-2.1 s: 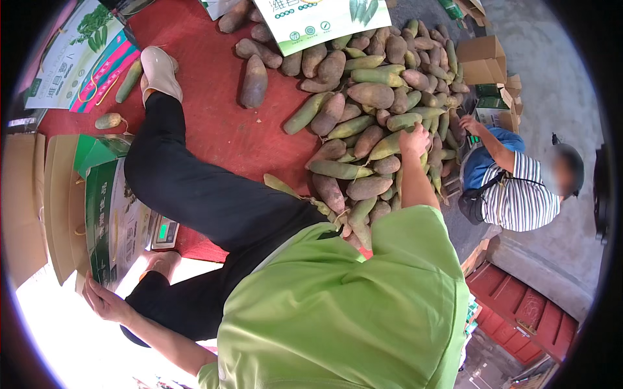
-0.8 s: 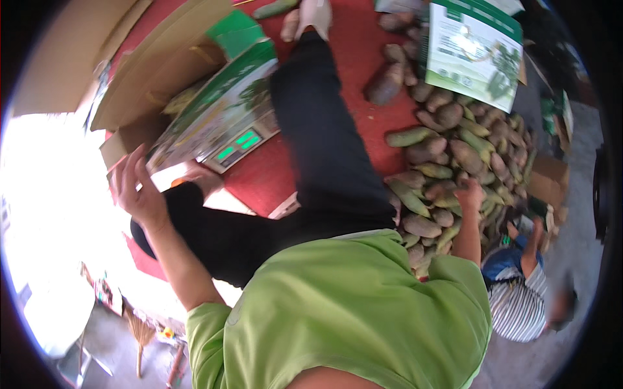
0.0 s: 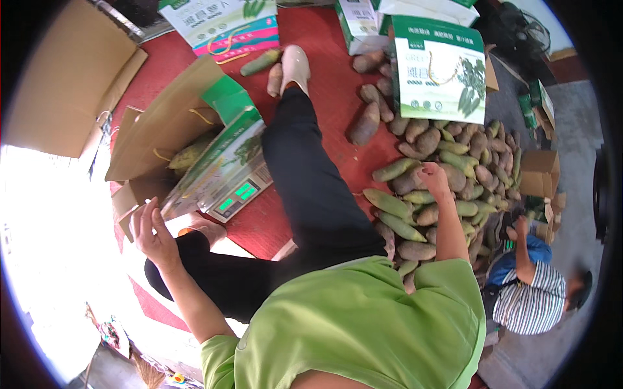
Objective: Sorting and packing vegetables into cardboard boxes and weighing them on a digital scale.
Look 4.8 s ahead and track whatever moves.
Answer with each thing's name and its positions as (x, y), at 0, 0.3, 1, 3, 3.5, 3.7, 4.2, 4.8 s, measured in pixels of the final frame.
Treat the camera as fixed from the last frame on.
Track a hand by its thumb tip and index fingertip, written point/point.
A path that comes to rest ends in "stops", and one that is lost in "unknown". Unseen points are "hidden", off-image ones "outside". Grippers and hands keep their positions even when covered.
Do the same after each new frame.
green and white cardboard radish box: (195, 151) (192, 150) (179, 156) (167, 330) (257, 364) (239, 350) (239, 350) hidden
left hand: (154, 208)/(153, 200) (119, 227)/(117, 216) (127, 243)/(129, 231) (196, 341)/(194, 341) (245, 371)/(245, 367) (219, 356)/(218, 351) (205, 290)/(196, 285) (240, 273)/(236, 269)
right hand: (419, 174)/(424, 165) (375, 116)/(374, 105) (246, 95)/(249, 90) (161, 276)/(168, 265) (243, 332)/(243, 328) (206, 323)/(208, 321) (139, 279)/(136, 272) (360, 106)/(358, 102)

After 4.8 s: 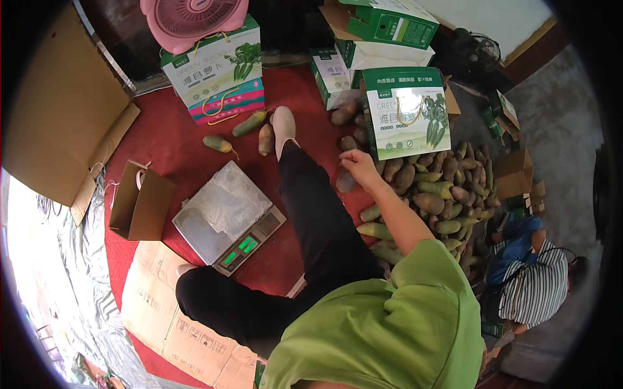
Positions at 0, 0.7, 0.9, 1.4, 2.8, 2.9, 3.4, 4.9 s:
green and white cardboard radish box: (407, 113) (403, 105) (404, 106) (410, 113) (415, 135) (413, 131) (303, 59) (256, 189)
left hand: (247, 326)/(242, 322) (175, 312)/(173, 307) (162, 248)/(159, 237) (222, 236)/(221, 221) (217, 242)/(218, 231) (218, 242)/(219, 230) (213, 244)/(209, 230) (181, 260)/(176, 246)
right hand: (343, 158)/(341, 154) (362, 116)/(363, 112) (357, 105)/(356, 100) (367, 117)/(367, 114) (458, 107)/(457, 102) (459, 98)/(458, 91) outside (222, 228)/(219, 226)

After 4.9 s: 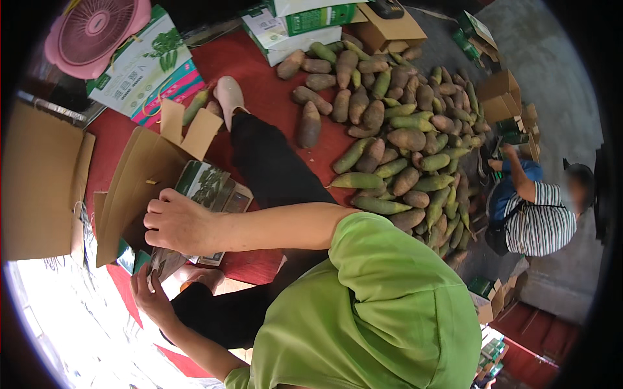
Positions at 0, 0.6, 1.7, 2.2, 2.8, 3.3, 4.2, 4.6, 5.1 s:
green and white cardboard radish box: (165, 199) (169, 211) (157, 204) (155, 207) (144, 217) (147, 215) (159, 213) (162, 208) (156, 213)
tapered green radish: (357, 181) (357, 181) (349, 186) (340, 135) (150, 198) hidden hidden hidden hidden
long green radish: (380, 205) (380, 205) (380, 205) (380, 205) (380, 205) (380, 205) (380, 205) (369, 200) (368, 166)
left hand: (155, 273)/(145, 262) (159, 279)/(156, 266) (151, 288)/(142, 275) (155, 277)/(146, 268) (159, 270)/(159, 259) (163, 276)/(162, 268) (148, 277)/(142, 269) (153, 280)/(147, 268) (158, 280)/(157, 261)
right hand: (167, 238)/(164, 236) (363, 157)/(362, 154) (367, 191)/(364, 177) (355, 158)/(358, 137) (174, 167)/(160, 162) (186, 200)/(178, 198) (357, 184)/(355, 178) (370, 207)/(361, 198) (374, 178)/(374, 162)

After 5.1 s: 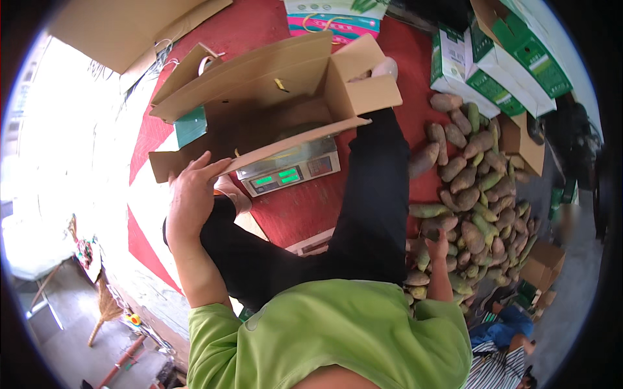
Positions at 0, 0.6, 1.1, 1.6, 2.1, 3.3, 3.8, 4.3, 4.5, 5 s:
green and white cardboard radish box: (268, 117) (255, 114) (261, 104) (275, 111) (263, 105) (262, 110) (256, 105) (260, 107) (272, 115) (266, 107)
long green radish: (432, 229) (507, 114) (249, 103) hidden hidden (273, 116) stops
plump brown radish: (437, 273) (437, 273) (437, 273) (437, 273) (437, 273) (458, 199) (323, 84) (258, 123) stops
left hand: (211, 177)/(226, 159) (212, 183)/(228, 161) (211, 178)/(227, 155) (203, 166)/(215, 150) (193, 161)/(200, 149) (207, 174)/(222, 158) (211, 173)/(225, 157) (209, 174)/(224, 156) (209, 170)/(221, 153) (198, 159)/(203, 148)
right hand: (427, 240)/(437, 229) (551, 167)/(574, 142) (238, 129)/(225, 95) (426, 145)/(432, 130) (419, 252)/(427, 246) (466, 212)/(477, 204) (347, 92)/(352, 60) (275, 84)/(281, 64) (394, 93)/(393, 76) (405, 247)/(409, 241)

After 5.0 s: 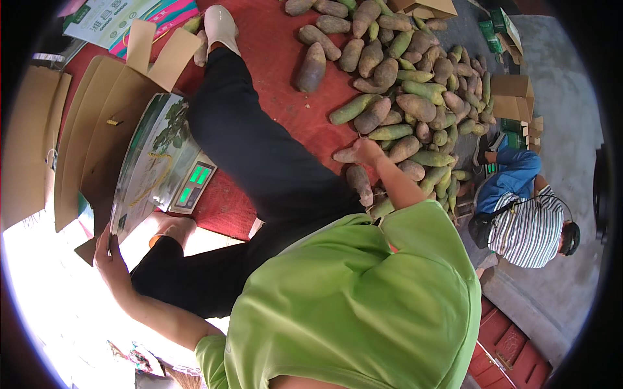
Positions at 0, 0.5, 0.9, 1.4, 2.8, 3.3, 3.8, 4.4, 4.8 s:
green and white cardboard radish box: (122, 151) (117, 161) (129, 141) (106, 170) (113, 164) (120, 153) (127, 145) (119, 155) (123, 149)
purplish brown radish: (359, 183) (352, 179) (352, 153) (349, 107) (144, 135) (144, 135) hidden hidden hidden
curved green radish: (351, 109) (351, 109) (351, 109) (351, 109) (351, 109) (351, 109) (358, 109) (350, 103) (314, 118)
left hand: (110, 238)/(108, 226) (109, 247)/(106, 237) (119, 238)/(115, 219) (120, 246)/(117, 224) (119, 246)/(116, 224) (113, 244)/(106, 228) (109, 232)/(104, 225) (106, 240)/(100, 242) (108, 238)/(103, 238)
right hand: (353, 156)/(354, 148) (348, 197)/(367, 183) (365, 189)/(370, 185) (357, 127)/(356, 112) (94, 149)/(83, 140) (323, 113)/(322, 111) (339, 138)/(335, 123) (316, 129)/(322, 120) (304, 149)/(308, 138)

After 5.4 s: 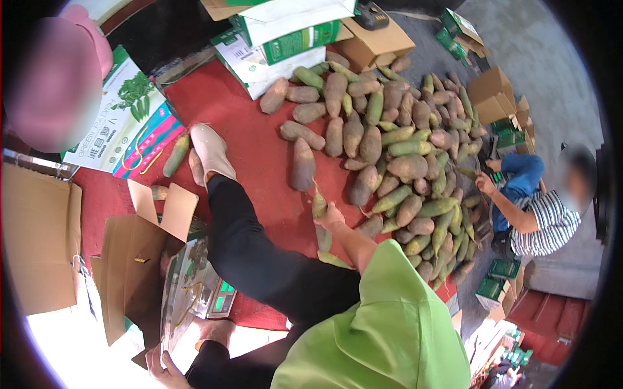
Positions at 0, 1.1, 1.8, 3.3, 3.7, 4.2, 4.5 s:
green and white cardboard radish box: (156, 277) (155, 298) (152, 291) (152, 280) stops
curved green radish: (321, 216) (82, 251) (123, 278) hidden hidden hidden hidden
left hand: (161, 352)/(158, 350) (161, 345)/(150, 329) (169, 333)/(129, 328) (151, 337)/(125, 332) (149, 339)/(125, 334) (164, 345)/(130, 334) (169, 347)/(132, 338)
right hand: (315, 221)/(328, 207) (109, 288)/(80, 219) (142, 290)/(117, 260) (379, 133)/(385, 122) (349, 235)/(352, 231) stops

